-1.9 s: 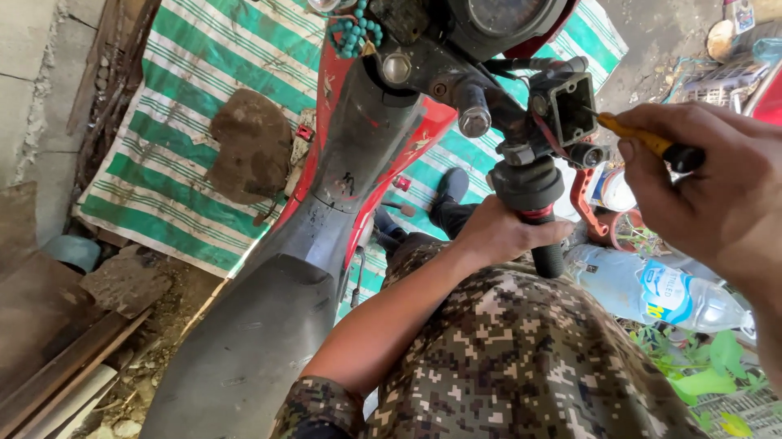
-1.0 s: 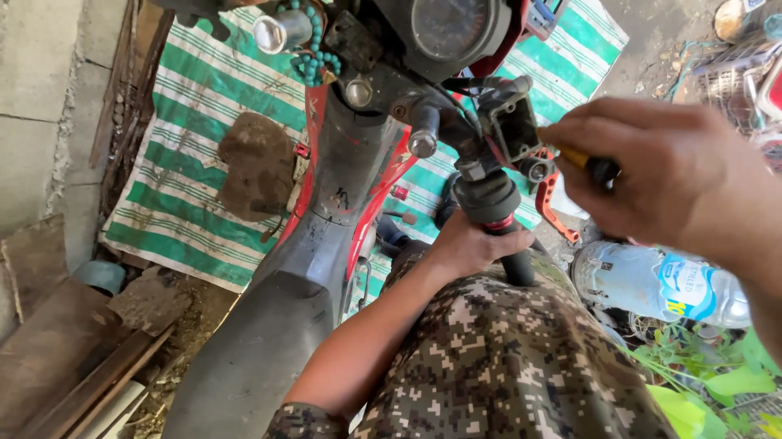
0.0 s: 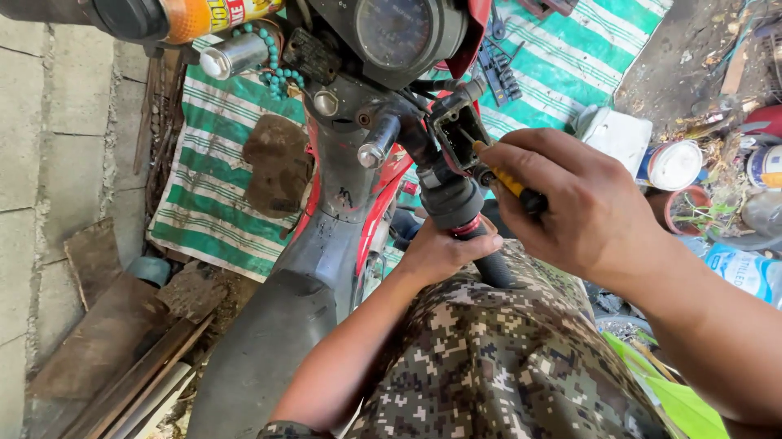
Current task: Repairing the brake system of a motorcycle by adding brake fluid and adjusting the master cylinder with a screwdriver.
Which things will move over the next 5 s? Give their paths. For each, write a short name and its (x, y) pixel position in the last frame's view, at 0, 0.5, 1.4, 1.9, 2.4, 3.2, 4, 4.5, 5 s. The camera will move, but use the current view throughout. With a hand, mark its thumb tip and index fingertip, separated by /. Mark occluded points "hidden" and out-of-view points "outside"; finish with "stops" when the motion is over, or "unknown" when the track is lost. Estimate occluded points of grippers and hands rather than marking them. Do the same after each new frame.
yellow-handled screwdriver: (503, 177) (520, 178) (549, 141) (554, 111) (523, 100) (523, 139) (523, 117) (516, 141) (535, 149)
right hand: (499, 185)/(483, 152) (519, 191)/(503, 163) (556, 144)/(534, 130) (556, 106)/(526, 113) (540, 81)/(518, 94) (524, 134)/(518, 127) (526, 109)/(521, 105) (534, 133)/(523, 125) (553, 145)/(544, 136)

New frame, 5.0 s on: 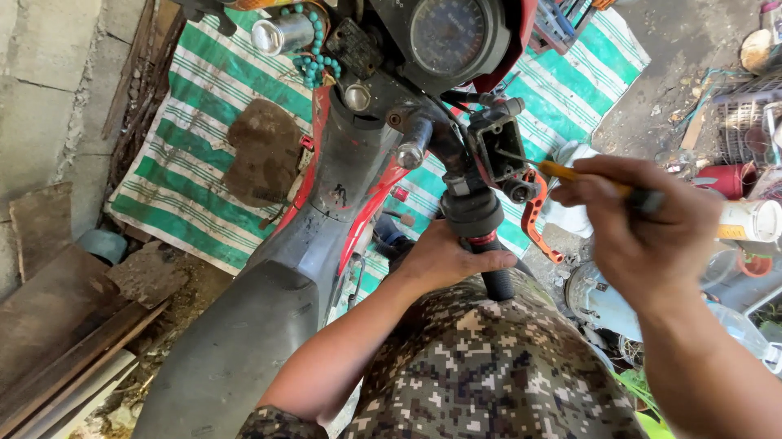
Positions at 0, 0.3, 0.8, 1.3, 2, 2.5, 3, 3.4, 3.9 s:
yellow-handled screwdriver: (572, 176) (608, 163) (578, 139) (547, 132) (531, 113) (554, 105) (549, 118) (653, 121) (643, 182)
left hand: (511, 261)/(492, 250) (508, 262)/(485, 258) (504, 262)/(480, 261) (504, 262)/(483, 259) (501, 263)/(486, 255) (502, 264)/(488, 257) (503, 264)/(485, 259) (503, 265)/(488, 255) (487, 267)/(472, 253)
right hand: (591, 174)/(582, 164) (614, 161)/(612, 144) (559, 145)/(565, 131) (528, 129)/(545, 118) (525, 105)/(546, 106) (524, 107)/(547, 116) (534, 103)/(552, 111) (697, 82)/(675, 98) (695, 183)/(665, 165)

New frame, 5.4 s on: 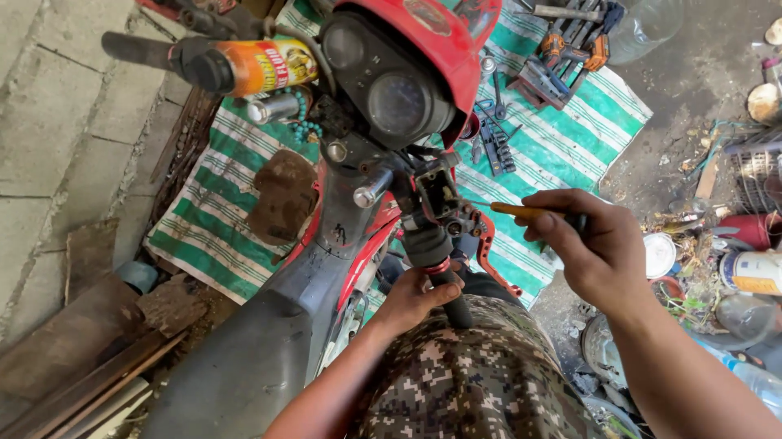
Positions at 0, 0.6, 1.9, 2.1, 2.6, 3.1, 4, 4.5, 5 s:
yellow-handled screwdriver: (516, 210) (462, 224) (501, 213) (506, 220) (527, 228) (738, 203) outside (574, 102) (477, 112)
left hand: (457, 287)/(461, 276) (462, 294)/(469, 278) (454, 297)/(462, 282) (449, 299)/(458, 278) (404, 283)/(439, 278) (470, 272)/(478, 283) (634, 224)/(619, 227) (520, 233)/(506, 233) (507, 250)/(505, 252)
right hand: (540, 218)/(529, 203) (463, 233)/(474, 228) (516, 210)/(515, 204) (526, 220)/(518, 211) (560, 236)/(544, 218) outside/(755, 193) outside (589, 105)/(579, 103) (482, 119)/(477, 114)

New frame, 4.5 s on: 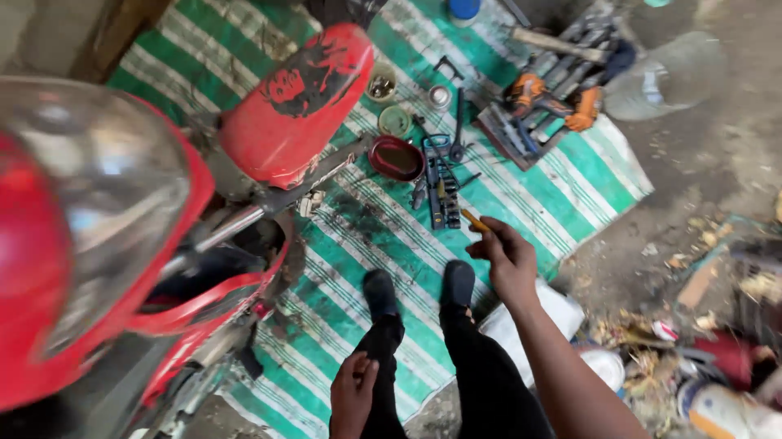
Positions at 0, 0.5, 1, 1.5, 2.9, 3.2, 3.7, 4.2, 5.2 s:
yellow-handled screwdriver: (472, 219) (411, 157) (416, 169) (421, 184) outside outside outside outside outside
left hand: (378, 365)/(368, 354) (403, 341)/(399, 343) (419, 356)/(415, 357) (387, 332)/(395, 334) outside outside outside outside outside
right hand: (489, 233)/(481, 221) (414, 168)/(411, 160) (415, 171)/(408, 164) (419, 180)/(416, 172) outside outside outside outside outside

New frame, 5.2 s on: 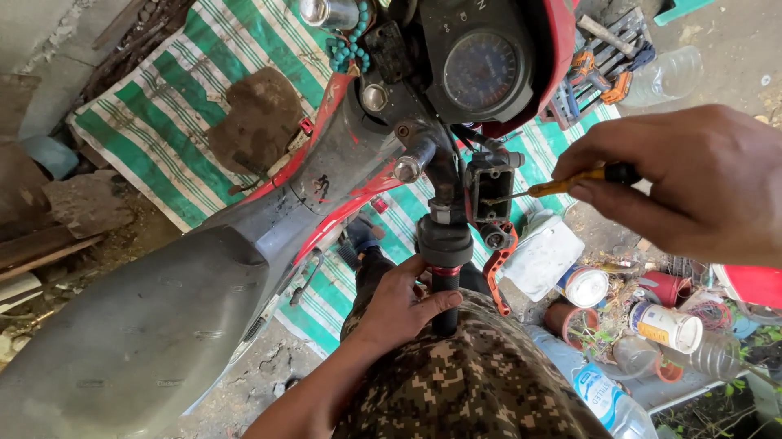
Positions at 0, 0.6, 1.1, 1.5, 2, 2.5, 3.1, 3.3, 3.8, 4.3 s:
yellow-handled screwdriver: (560, 185) (539, 215) (573, 229) (594, 228) (542, 212) (526, 233) (545, 266) (570, 265) (704, 193) (561, 99)
motorcycle handlebar with black grip: (444, 237) (444, 237) (448, 241) (448, 242) (447, 239) (448, 239) (447, 238) (448, 237) (396, 258) hidden
left hand: (460, 294)/(451, 272) (460, 294)/(449, 272) (463, 299)/(454, 273) (464, 299)/(454, 273) (465, 297)/(454, 275) (465, 298)/(450, 278) (463, 297)/(451, 277) (462, 297)/(455, 272) (407, 262)/(422, 264) (489, 240)/(476, 233)
right hand: (579, 189)/(556, 179) (542, 234)/(554, 229) (593, 228)/(588, 232) (628, 221)/(613, 218) (549, 228)/(554, 217) (533, 249)/(545, 252) (571, 278)/(570, 267) (604, 275)/(597, 266) (738, 200)/(719, 194) (567, 111)/(566, 107)

